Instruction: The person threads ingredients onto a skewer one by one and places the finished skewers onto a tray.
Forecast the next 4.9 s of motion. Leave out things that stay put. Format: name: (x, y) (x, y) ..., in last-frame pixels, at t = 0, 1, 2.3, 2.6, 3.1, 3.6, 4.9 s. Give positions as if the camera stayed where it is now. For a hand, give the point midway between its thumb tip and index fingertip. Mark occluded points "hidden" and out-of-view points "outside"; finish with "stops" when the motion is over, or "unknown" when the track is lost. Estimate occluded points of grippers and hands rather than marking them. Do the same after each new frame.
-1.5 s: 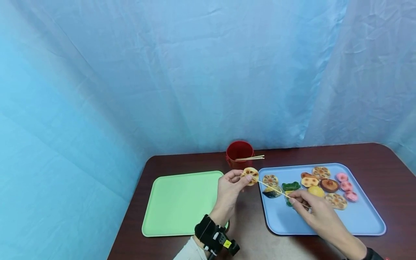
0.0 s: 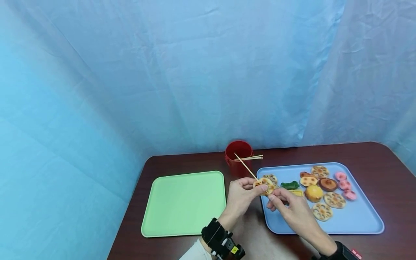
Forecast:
bamboo skewer: (254, 176) (253, 173) (259, 163) (258, 163) (254, 173) (249, 183) (249, 188)
lotus root slice: (265, 186) (258, 180) (262, 178) (262, 177) (253, 185) (244, 193) (237, 198)
left hand: (265, 184) (262, 180) (267, 185) (268, 187) (257, 195) (243, 202) (233, 203)
right hand: (270, 196) (271, 199) (268, 193) (268, 195) (277, 191) (273, 186) (274, 193)

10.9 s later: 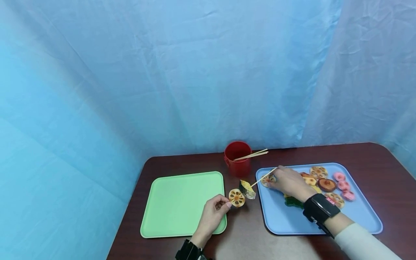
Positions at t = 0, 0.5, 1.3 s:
lotus root slice: (267, 181) (268, 182) (280, 176)
right hand: (270, 182) (270, 181) (279, 177)

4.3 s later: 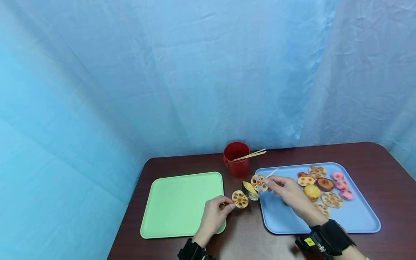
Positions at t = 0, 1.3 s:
bamboo skewer: (254, 187) (185, 194)
lotus root slice: (240, 199) (179, 204)
yellow and dark green vegetable wedge: (250, 191) (186, 193)
lotus root slice: (259, 183) (192, 183)
left hand: (235, 204) (176, 210)
right hand: (263, 179) (285, 172)

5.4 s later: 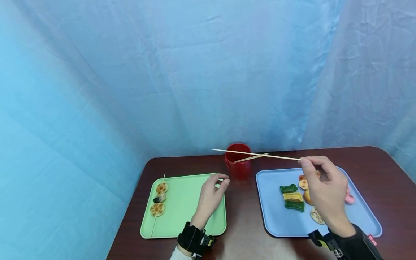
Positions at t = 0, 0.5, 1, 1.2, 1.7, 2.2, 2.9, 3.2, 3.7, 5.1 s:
bamboo skewer: (259, 155) (248, 160) (238, 164) (237, 165) (231, 168) (223, 170) (237, 178) (240, 182) (242, 185) (252, 195)
green pepper piece: (294, 206) (294, 206) (294, 206) (294, 206) (294, 206) (294, 206) (294, 206) (293, 205) (292, 197) (285, 179)
left hand: (230, 178) (242, 169) (249, 169) (248, 169) (242, 169) (232, 179) (231, 190) (231, 194) (231, 196) (239, 204)
right hand: (303, 162) (293, 171) (280, 176) (278, 176) (274, 178) (288, 183) (297, 200) (298, 201) (300, 196) (291, 180)

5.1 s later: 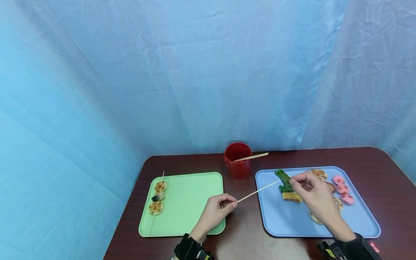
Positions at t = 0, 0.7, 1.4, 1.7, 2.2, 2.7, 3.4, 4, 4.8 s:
bamboo skewer: (251, 195) (251, 195) (254, 196) (255, 196) (258, 194) (263, 192) (268, 187) (268, 189) (255, 187)
green pepper piece: (284, 178) (277, 180) (275, 182) (276, 182) (278, 180) (270, 186) (261, 193) (257, 198) (246, 196)
left hand: (238, 203) (238, 204) (244, 204) (245, 204) (247, 203) (251, 202) (256, 199) (255, 202) (244, 200)
right hand: (290, 180) (285, 182) (283, 184) (284, 183) (284, 176) unknown

